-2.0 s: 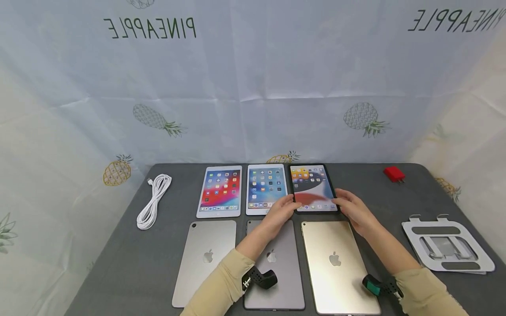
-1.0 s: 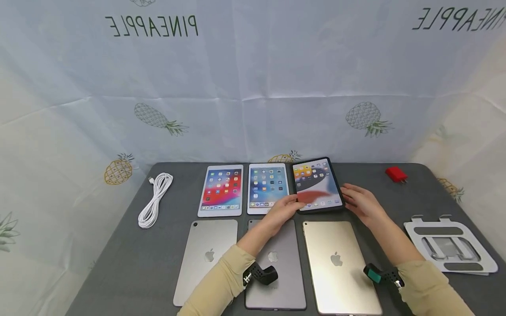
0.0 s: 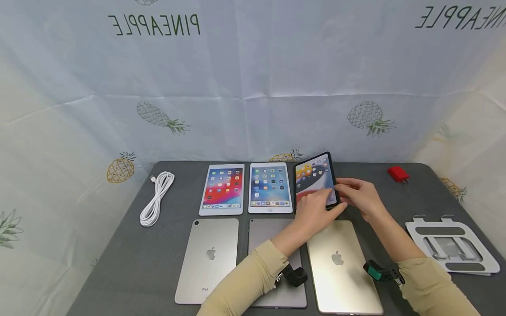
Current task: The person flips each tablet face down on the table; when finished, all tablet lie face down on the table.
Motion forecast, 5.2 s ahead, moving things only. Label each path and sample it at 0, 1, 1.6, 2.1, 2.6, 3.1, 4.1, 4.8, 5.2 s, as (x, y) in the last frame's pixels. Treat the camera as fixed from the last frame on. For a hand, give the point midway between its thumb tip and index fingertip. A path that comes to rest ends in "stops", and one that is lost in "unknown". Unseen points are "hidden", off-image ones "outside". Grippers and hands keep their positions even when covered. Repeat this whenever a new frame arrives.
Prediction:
small dark grey tablet with black bezel: (316, 181) (314, 171) (302, 176) (304, 181) (317, 186) stops
left hand: (342, 200) (322, 186) (300, 187) (294, 190) (303, 199) (304, 208) (304, 216) (304, 207) (283, 185)
right hand: (340, 183) (323, 173) (312, 201) (323, 204) (340, 209) (343, 209) (343, 209) (341, 205) (323, 189)

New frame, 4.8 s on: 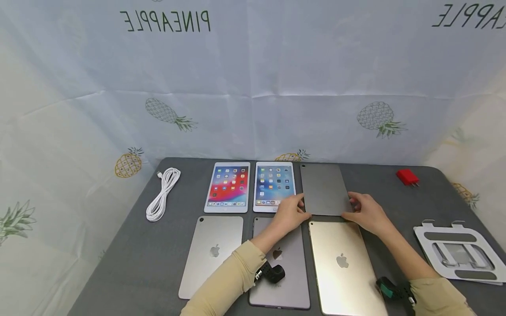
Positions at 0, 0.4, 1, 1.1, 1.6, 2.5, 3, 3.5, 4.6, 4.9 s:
small gold tablet with blue wallpaper: (275, 186) (275, 186) (275, 186) (275, 186) (275, 186) (277, 185) (283, 180) (281, 178) (265, 176) (264, 178)
left hand: (309, 207) (289, 185) (261, 189) (260, 191) (259, 196) (261, 198) (275, 202) (276, 198) (261, 180) (252, 180)
right hand: (348, 206) (330, 190) (294, 196) (293, 197) (293, 199) (300, 195) (301, 189) (289, 184) (270, 202) (280, 202)

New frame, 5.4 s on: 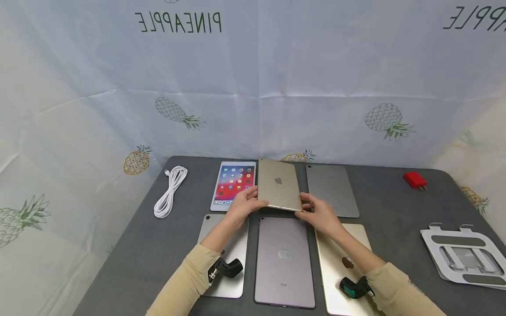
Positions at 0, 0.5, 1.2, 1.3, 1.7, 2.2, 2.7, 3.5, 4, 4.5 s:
left hand: (263, 195) (268, 210) (266, 212) (266, 212) (266, 213) (265, 202) (241, 187) (212, 196) (212, 196) (221, 197)
right hand: (299, 205) (303, 205) (303, 205) (303, 205) (303, 205) (300, 201) (277, 194) (250, 205) (252, 203) (253, 198)

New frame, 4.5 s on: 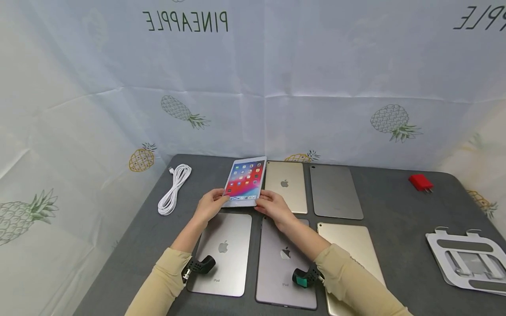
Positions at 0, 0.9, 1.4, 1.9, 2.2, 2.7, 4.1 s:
small gold tablet with red and blue wallpaper: (245, 181) (249, 177) (252, 173) (252, 173) (250, 172) (245, 170) (237, 184)
left hand: (225, 195) (241, 187) (248, 186) (250, 189) (250, 187) (239, 177) (213, 197)
right hand: (257, 197) (246, 182) (245, 183) (254, 179) (254, 179) (240, 189) (249, 205)

